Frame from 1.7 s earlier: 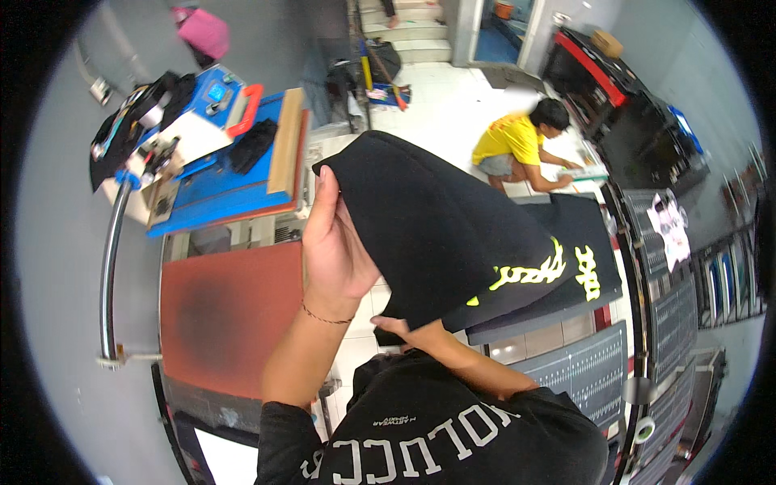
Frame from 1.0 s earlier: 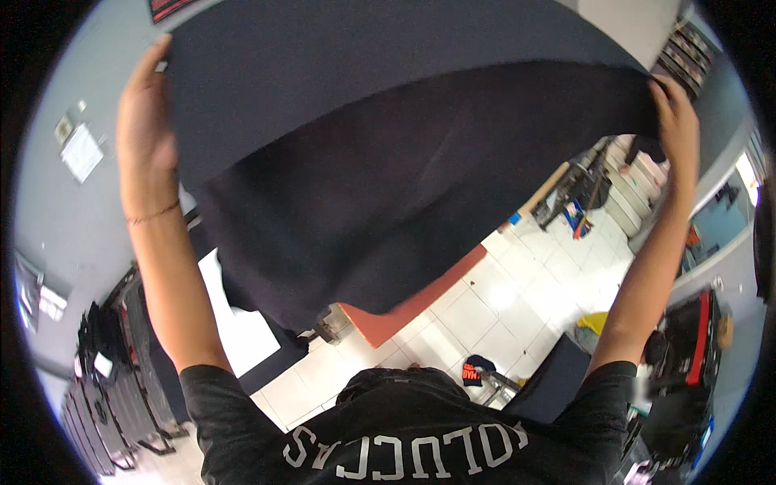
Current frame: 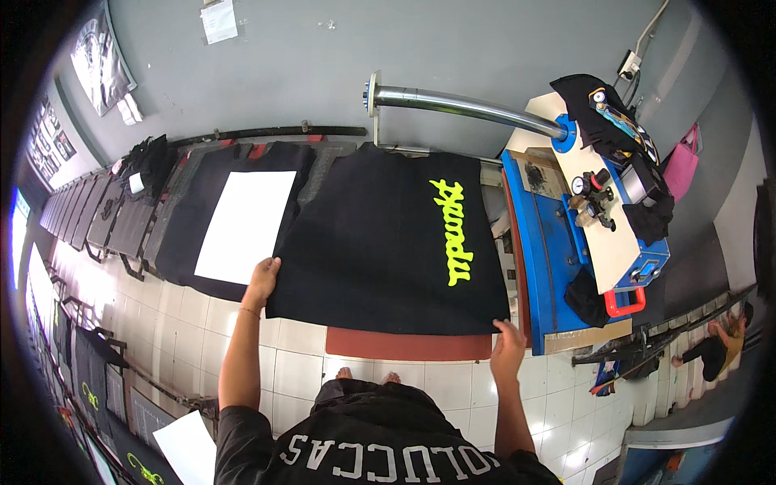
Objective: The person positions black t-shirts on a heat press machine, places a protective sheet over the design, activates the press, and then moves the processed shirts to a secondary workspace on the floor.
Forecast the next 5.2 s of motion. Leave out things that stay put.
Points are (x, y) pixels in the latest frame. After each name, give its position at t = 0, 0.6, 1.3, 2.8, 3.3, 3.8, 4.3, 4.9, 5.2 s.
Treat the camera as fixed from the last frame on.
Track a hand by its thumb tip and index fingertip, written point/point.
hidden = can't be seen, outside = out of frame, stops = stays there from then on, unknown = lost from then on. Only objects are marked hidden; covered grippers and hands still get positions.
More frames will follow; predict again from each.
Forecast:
black t-shirt with neon yellow lettering: (388, 242) (396, 267) (420, 264) stops
white protective sheet: (188, 446) (188, 446) (195, 469) (434, 255) (470, 258) (470, 258) hidden hidden hidden
white protective sheet: (245, 227) (245, 227) (245, 227) (245, 227) (245, 227) (245, 227) (245, 227) (245, 227) (356, 237)
blue and cream heat press head with red handle: (582, 236) (582, 236) (582, 236) (576, 237) (576, 231) (579, 235) (577, 239) (573, 221) (573, 221)
left hand: (280, 258)/(286, 266) (292, 311)/(295, 316) (211, 423)/(189, 419) (367, 295)/(395, 303) (401, 300)/(432, 308) (437, 309)/(459, 285) (397, 324)/(401, 313) (322, 295)/(313, 292) (312, 293)/(303, 290)
right hand: (503, 335)/(501, 324) (482, 364)/(482, 358) (422, 326)/(421, 321) (600, 296)/(612, 298) (593, 301)/(608, 304) (643, 298)/(657, 282) (640, 300)/(653, 282) (639, 304)/(649, 289) (583, 316)/(579, 309)

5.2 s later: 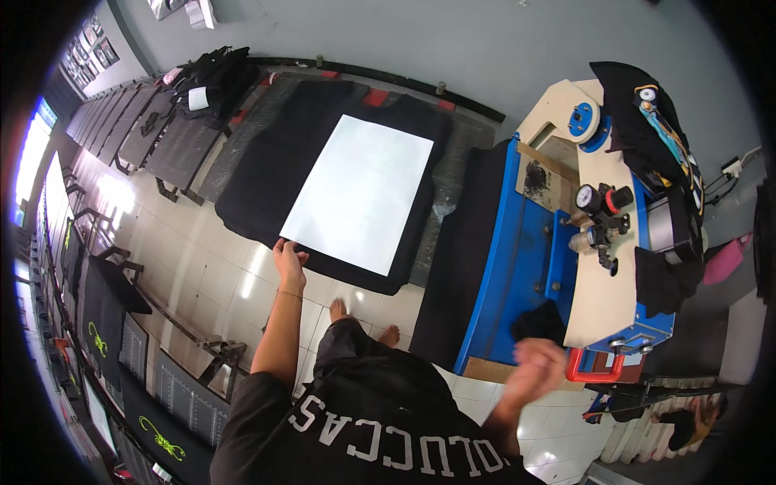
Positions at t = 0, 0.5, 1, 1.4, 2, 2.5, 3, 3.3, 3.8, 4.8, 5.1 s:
white protective sheet: (359, 194) (366, 189) (383, 174) (422, 139) (423, 49) (443, 75) (457, 277) (467, 323) (472, 333) (225, 413) (245, 444)
left hand: (291, 242)/(286, 238) (328, 246)/(328, 239) (342, 219)/(337, 191) (388, 200)/(395, 174) (429, 106)/(430, 89) (417, 143)/(416, 126) (433, 116)/(435, 114) (435, 119)/(438, 111) (385, 313)/(406, 304) (233, 457)/(229, 451) (252, 457)/(248, 458)
right hand: (540, 365)/(541, 354) (334, 249)/(343, 236) (422, 181)/(428, 184) (465, 101)/(470, 104) (456, 16)/(463, 16) (544, 143)/(583, 140) (645, 457)/(654, 461) outside (657, 461)/(660, 452) (646, 383)/(647, 371) (650, 370)/(650, 359)

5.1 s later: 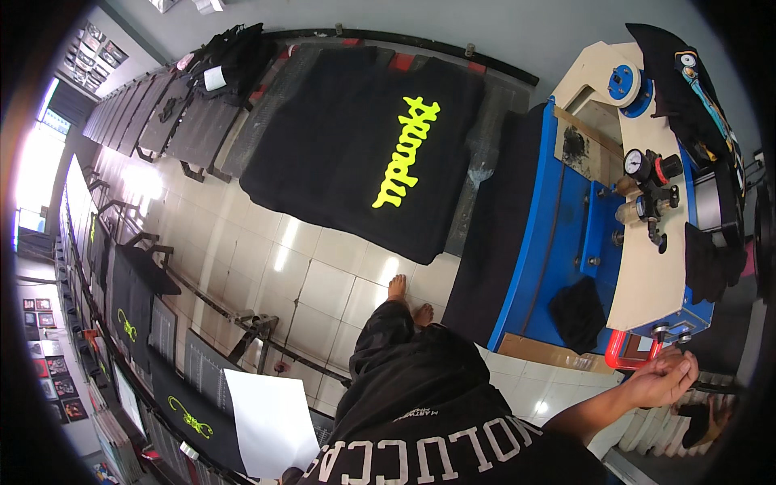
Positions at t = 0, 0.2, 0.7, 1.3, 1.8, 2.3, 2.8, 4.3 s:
white protective sheet: (272, 422) (268, 420) (223, 380) stops
blue and cream heat press head with red handle: (612, 230) (612, 230) (612, 230) (612, 230) (612, 230) (612, 230) (612, 230) (628, 226)
left hand: (279, 434)/(275, 435) (260, 439)/(257, 443) (355, 206)/(343, 183) (388, 223)/(374, 194) (378, 236)/(362, 206) (439, 220)/(429, 188) (462, 186)/(448, 157) (451, 268)/(453, 259)
right hand: (686, 363)/(687, 351) (678, 359)/(676, 349) (659, 349)/(643, 348) (661, 362)/(646, 356) (660, 363)/(646, 356) (658, 360)/(646, 354) (658, 363)/(643, 358) (644, 385)/(634, 358)

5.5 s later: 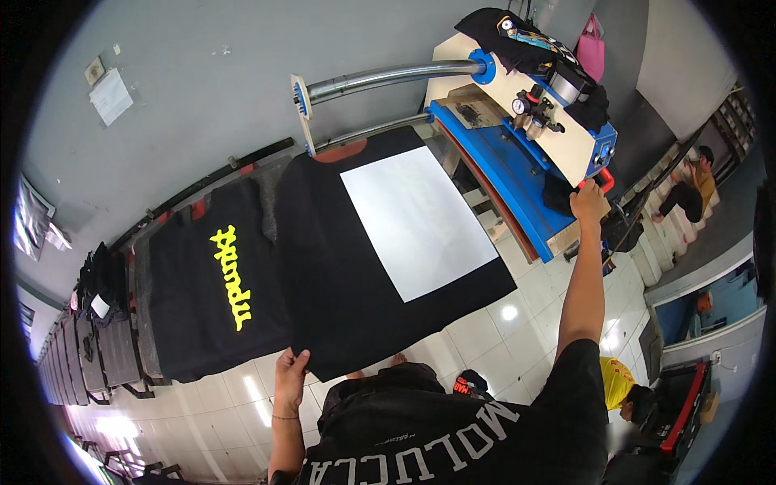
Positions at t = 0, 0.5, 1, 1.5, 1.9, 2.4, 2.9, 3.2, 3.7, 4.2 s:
black t-shirt with neon yellow lettering: (388, 249) (380, 258) (344, 308) (243, 236) (161, 177) (222, 286) (234, 282) (253, 274) (239, 272) (239, 272)
white protective sheet: (418, 222) (406, 233) (401, 269) (236, 161) (158, 104) (238, 263) (253, 264) (263, 264) stops
blue and cream heat press head with red handle: (527, 145) (527, 129) stops
left hand: (307, 352)/(309, 347) (284, 362)/(288, 358) (180, 358)/(185, 343) (84, 239)/(89, 236) (55, 266)/(60, 259) (178, 363)/(183, 364) (193, 370)/(197, 376) (197, 370)/(202, 372) (243, 374)/(246, 379) (398, 369)/(398, 366)
right hand: (576, 193)/(588, 183) (496, 280)/(503, 279) (571, 231)/(563, 211) (293, 42)/(292, 49) (273, 58)/(278, 53) (338, 309)/(338, 307) (356, 327)/(354, 328) (352, 328)/(353, 331) (386, 339)/(384, 339) (522, 420)/(514, 418)

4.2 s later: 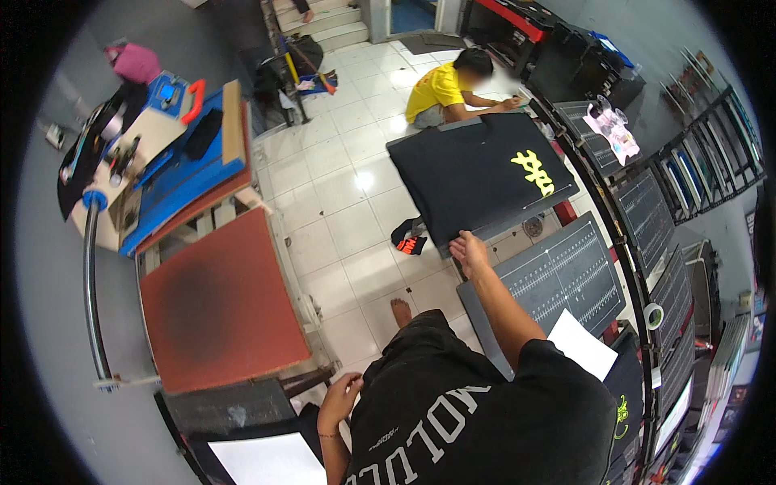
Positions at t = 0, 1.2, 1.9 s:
black t-shirt with neon yellow lettering: (475, 173) (474, 169) (542, 242)
left hand: (361, 381)/(361, 376) (426, 173)/(425, 179) (491, 255)/(526, 242)
right hand: (461, 230)/(458, 235) (480, 224)/(473, 228) (591, 213)/(609, 210)

